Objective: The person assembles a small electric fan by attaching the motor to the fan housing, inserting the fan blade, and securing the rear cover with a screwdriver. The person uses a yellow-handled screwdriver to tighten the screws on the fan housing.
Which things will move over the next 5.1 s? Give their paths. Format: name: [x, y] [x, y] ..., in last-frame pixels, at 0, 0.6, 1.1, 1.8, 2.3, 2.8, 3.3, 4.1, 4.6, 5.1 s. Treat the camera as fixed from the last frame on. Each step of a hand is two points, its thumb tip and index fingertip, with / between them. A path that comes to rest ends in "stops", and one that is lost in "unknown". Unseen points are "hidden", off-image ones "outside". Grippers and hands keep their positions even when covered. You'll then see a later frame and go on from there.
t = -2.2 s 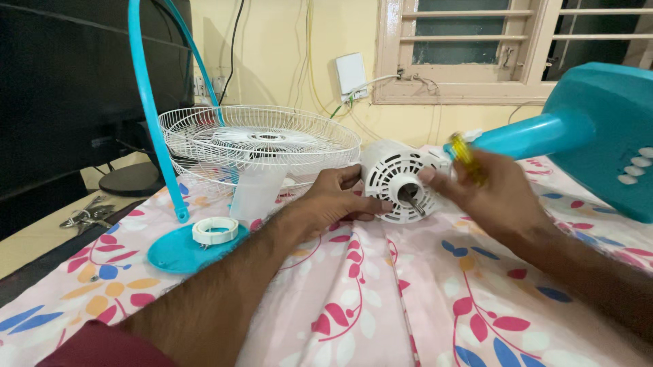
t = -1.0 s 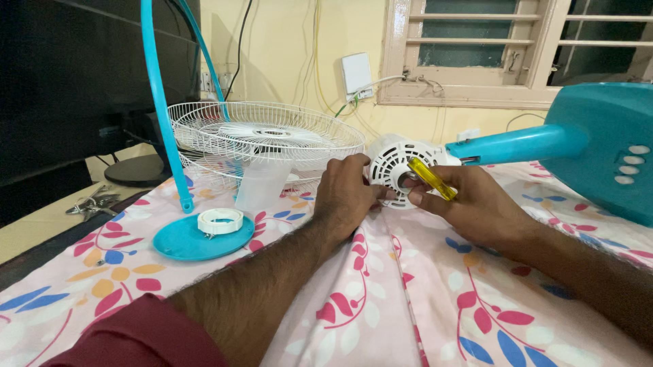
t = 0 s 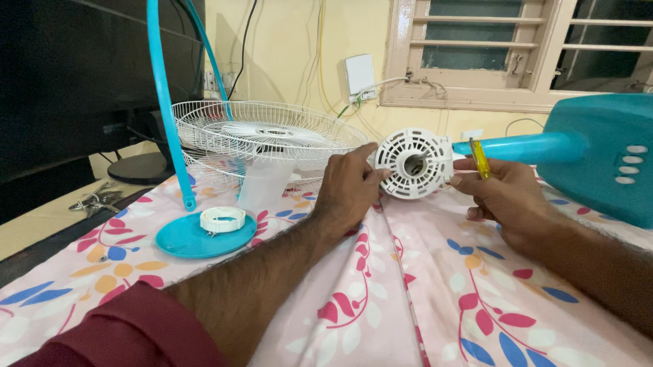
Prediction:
teal fan body with white motor: [531, 148] [532, 145] [535, 146] [537, 148] [583, 144] [550, 147] [561, 143] [546, 142] [535, 145] [563, 126]
yellow-handled screwdriver: [482, 165] [484, 163] hidden hidden [507, 124] [471, 133] [507, 116] [476, 118] [463, 121] [499, 118]
left hand: [386, 171]/[377, 146] [397, 198]/[367, 123] [399, 204]/[382, 136] [399, 195]/[378, 145] [406, 197]/[386, 146] stops
right hand: [456, 182]/[455, 173] [456, 177]/[453, 165] [490, 151]/[491, 156] [481, 156]/[487, 169] [476, 135]/[498, 139] [462, 139]/[476, 134] [460, 141]/[484, 134] [458, 139]/[483, 145] [463, 133]/[478, 108] [478, 141]/[464, 138]

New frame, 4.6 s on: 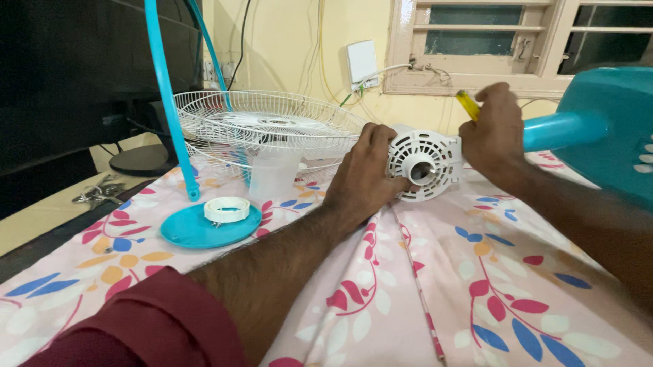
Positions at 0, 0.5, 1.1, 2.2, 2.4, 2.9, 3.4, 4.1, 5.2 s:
teal fan body with white motor: [546, 131] [575, 111] [567, 127] [572, 128] [570, 127] [543, 124] [522, 139] [539, 129] [566, 126]
yellow-handled screwdriver: [470, 108] [507, 104] [512, 107] [510, 102] [508, 106] [561, 132] [583, 129] [549, 134] [500, 116]
left hand: [412, 189]/[392, 138] [411, 189]/[390, 139] [410, 189]/[391, 139] [413, 191]/[393, 139] [411, 190]/[391, 139] [411, 191]/[389, 140] [409, 181]/[385, 131] [399, 157]/[386, 127] [415, 178]/[402, 134]
right hand: [470, 121]/[485, 95] [486, 129]/[471, 126] [476, 124]/[473, 107] [477, 124]/[517, 100] [488, 131]/[502, 100] [532, 122]/[540, 136] [528, 131]/[526, 138] [517, 123]/[510, 144] [474, 127]/[489, 120]

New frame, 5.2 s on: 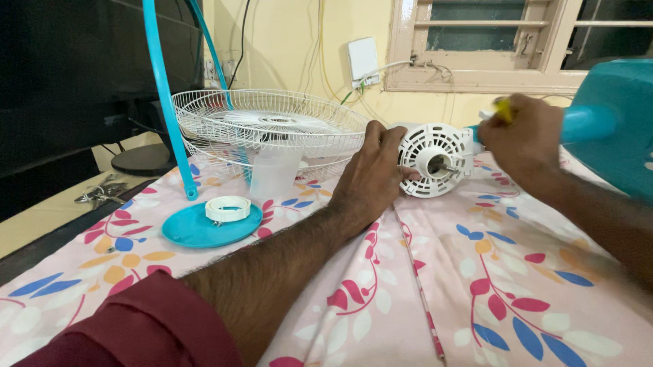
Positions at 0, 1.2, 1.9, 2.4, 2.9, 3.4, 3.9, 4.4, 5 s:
teal fan body with white motor: [571, 122] [595, 124] [578, 122] [554, 125] [570, 122] [563, 128] [558, 129] [538, 127] [541, 121]
yellow-handled screwdriver: [504, 112] [530, 98] [514, 107] [488, 129] [507, 114] [483, 107] [489, 110] [514, 126] [550, 148]
left hand: [418, 175]/[404, 131] [400, 177]/[396, 131] [405, 171]/[395, 130] [402, 174]/[395, 130] [406, 174]/[396, 132] [407, 173]/[395, 132] [413, 170]/[402, 130] [419, 160]/[407, 117] [387, 140]/[386, 109]
right hand: [478, 124]/[492, 117] [489, 120]/[493, 115] [483, 123]/[495, 105] [472, 130]/[478, 96] [483, 121]/[476, 115] [465, 119]/[496, 126] [470, 122]/[488, 136] [526, 133]/[525, 145] [552, 109]/[542, 122]

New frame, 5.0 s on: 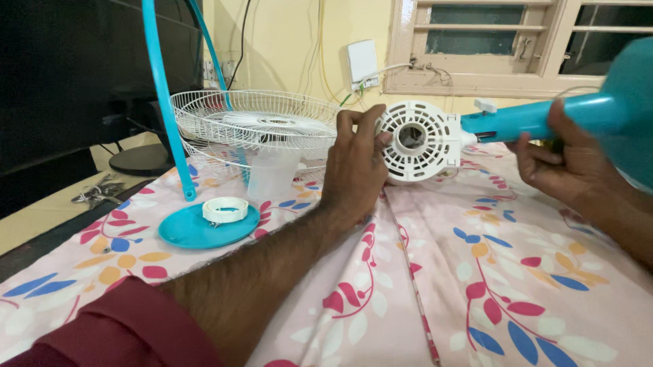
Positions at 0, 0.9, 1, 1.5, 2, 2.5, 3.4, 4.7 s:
teal fan body with white motor: [539, 119] [517, 134] [516, 134] [541, 138] [544, 137] [541, 135] [550, 133] [562, 132]
yellow-handled screwdriver: [547, 146] [540, 172] [539, 174] [536, 185] [542, 200] stops
left hand: [384, 137]/[383, 106] [422, 178]/[389, 91] [423, 181]/[393, 94] [425, 186]/[395, 98] [418, 176]/[381, 95] [421, 180]/[384, 98] [432, 138]/[389, 109] [449, 178]/[409, 99]
right hand: [550, 107]/[539, 120] [528, 123]/[514, 128] [524, 116]/[511, 145] [542, 190]/[544, 185] [423, 181]/[430, 99] [431, 177]/[441, 107] [441, 170]/[448, 121] [471, 154]/[495, 93]

